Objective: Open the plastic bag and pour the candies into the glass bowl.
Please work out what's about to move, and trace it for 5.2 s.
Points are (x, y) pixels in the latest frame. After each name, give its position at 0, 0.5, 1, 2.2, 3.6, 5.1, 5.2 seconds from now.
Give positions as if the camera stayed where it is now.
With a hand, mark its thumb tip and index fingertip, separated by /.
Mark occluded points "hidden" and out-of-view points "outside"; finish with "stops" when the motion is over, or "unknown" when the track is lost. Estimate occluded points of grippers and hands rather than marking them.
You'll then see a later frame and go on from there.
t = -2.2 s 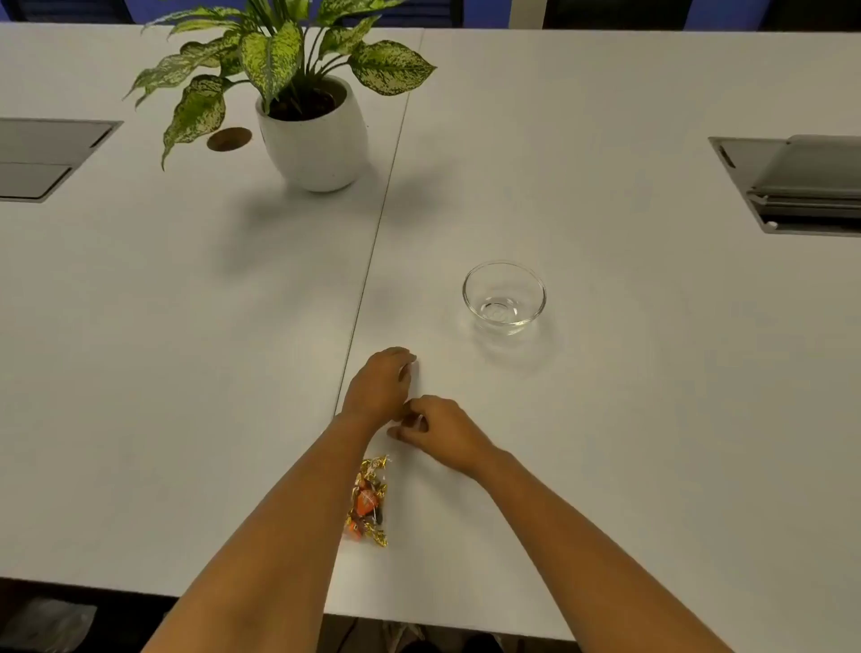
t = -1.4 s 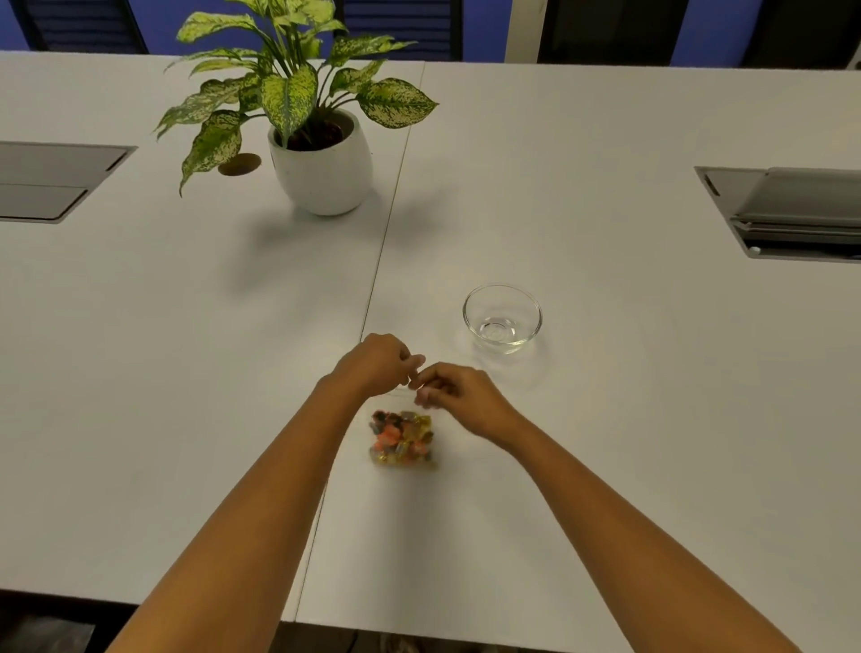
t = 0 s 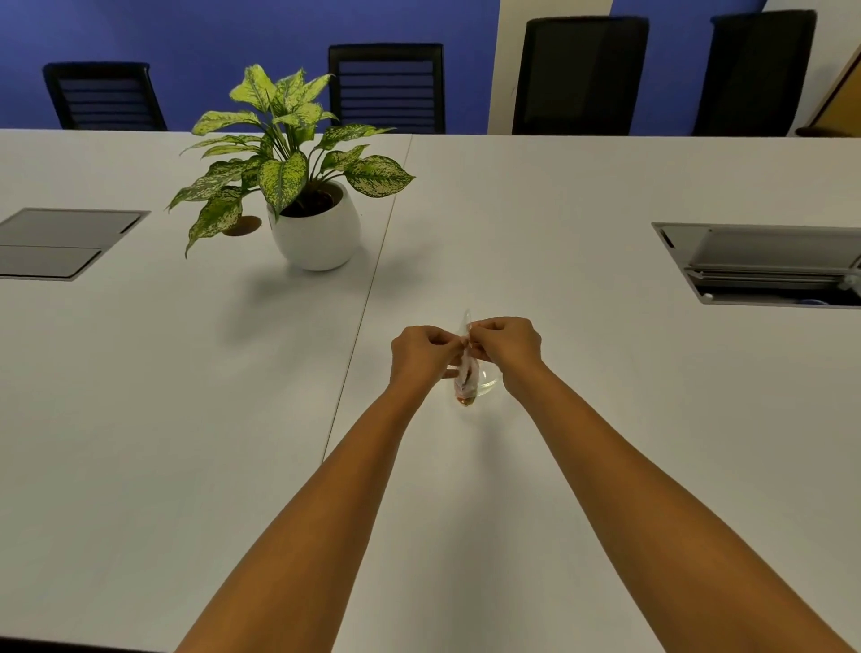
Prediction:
clear plastic bag: (465, 364) (477, 349) (479, 335) (464, 318) (473, 312) (492, 309) (493, 309)
bunch of wrapped candies: (465, 382) (479, 367) (478, 352) (462, 338) (472, 316) (501, 317) (501, 317)
left hand: (464, 341)/(457, 345) (464, 328)/(470, 326) (471, 310)/(471, 314) (458, 286)/(463, 289) (460, 297)/(458, 294) (462, 291)/(460, 298) (460, 302)/(454, 304)
right hand: (475, 337)/(468, 339) (479, 319)/(475, 323) (482, 294)/(481, 298) (474, 296)/(475, 300) (482, 320)/(490, 293) (525, 301)/(519, 299) (526, 296)/(519, 295)

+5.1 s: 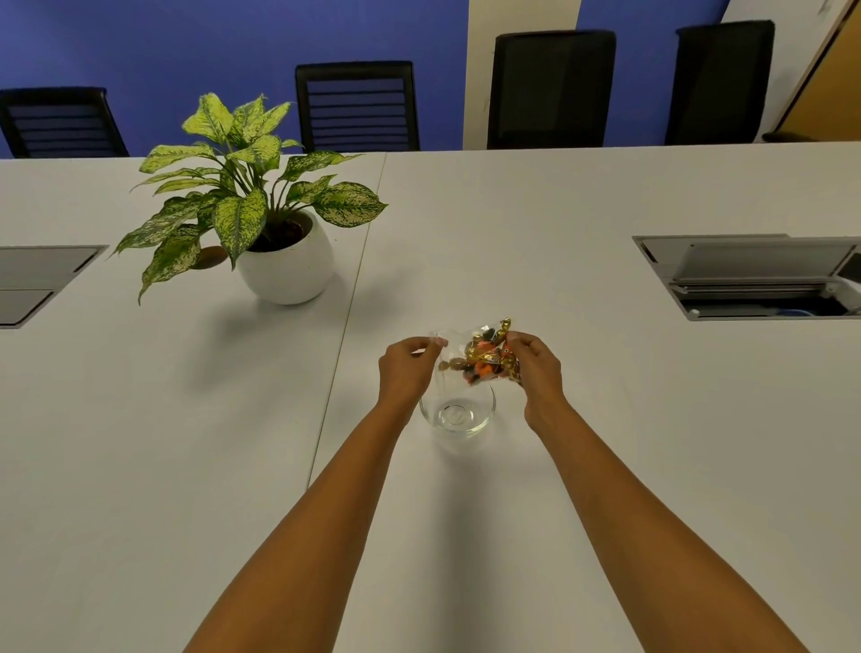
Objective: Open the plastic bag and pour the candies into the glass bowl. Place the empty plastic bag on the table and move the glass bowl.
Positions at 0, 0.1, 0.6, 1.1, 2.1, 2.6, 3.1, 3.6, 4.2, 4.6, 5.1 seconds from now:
clear plastic bag: (475, 355) (475, 354) (466, 371) (461, 378) (454, 394) (447, 452) (395, 509) (365, 571) (357, 600) (365, 607) (365, 607)
bunch of wrapped candies: (486, 358) (485, 357) (465, 384) (461, 397) (454, 408) stops
left hand: (441, 335)/(440, 340) (440, 345)/(434, 345) (438, 373)/(429, 376) (441, 394)/(434, 398) (403, 379)/(410, 380) (394, 431)/(396, 422) (339, 505)/(347, 483) (304, 596)/(312, 544) (294, 619)/(283, 568) (314, 563)/(305, 520) (414, 457)/(390, 404)
right hand: (510, 339)/(503, 336) (510, 334)/(503, 332) (499, 339)/(494, 341) (485, 346)/(483, 347) (497, 370)/(493, 376) (495, 435)/(493, 435) (444, 500)/(438, 493) (409, 582)/(406, 561) (391, 611)/(405, 566) (420, 540)/(433, 509) (462, 450)/(505, 394)

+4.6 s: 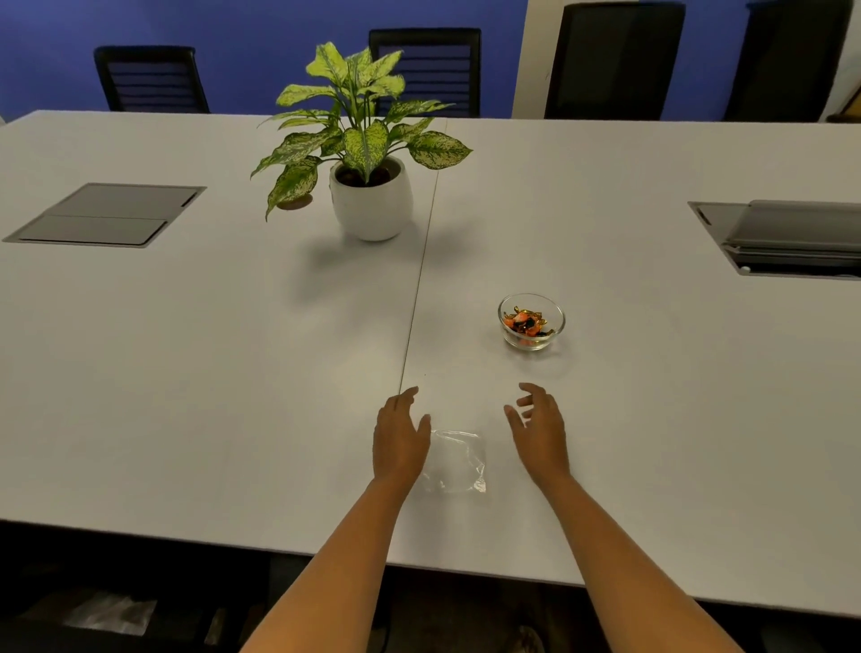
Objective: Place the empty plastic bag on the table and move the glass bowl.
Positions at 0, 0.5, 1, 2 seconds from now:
small glass bowl: (530, 323) (530, 323) (530, 320) (459, 240)
bunch of wrapped candies: (527, 324) (527, 324) (526, 325) (456, 245)
left hand: (425, 414)/(415, 386) (499, 352)/(478, 311) (528, 354)/(503, 305) (457, 263)/(441, 227)
right hand: (509, 407)/(518, 387) (538, 352)/(574, 313) (538, 352)/(548, 312) (469, 262)/(472, 230)

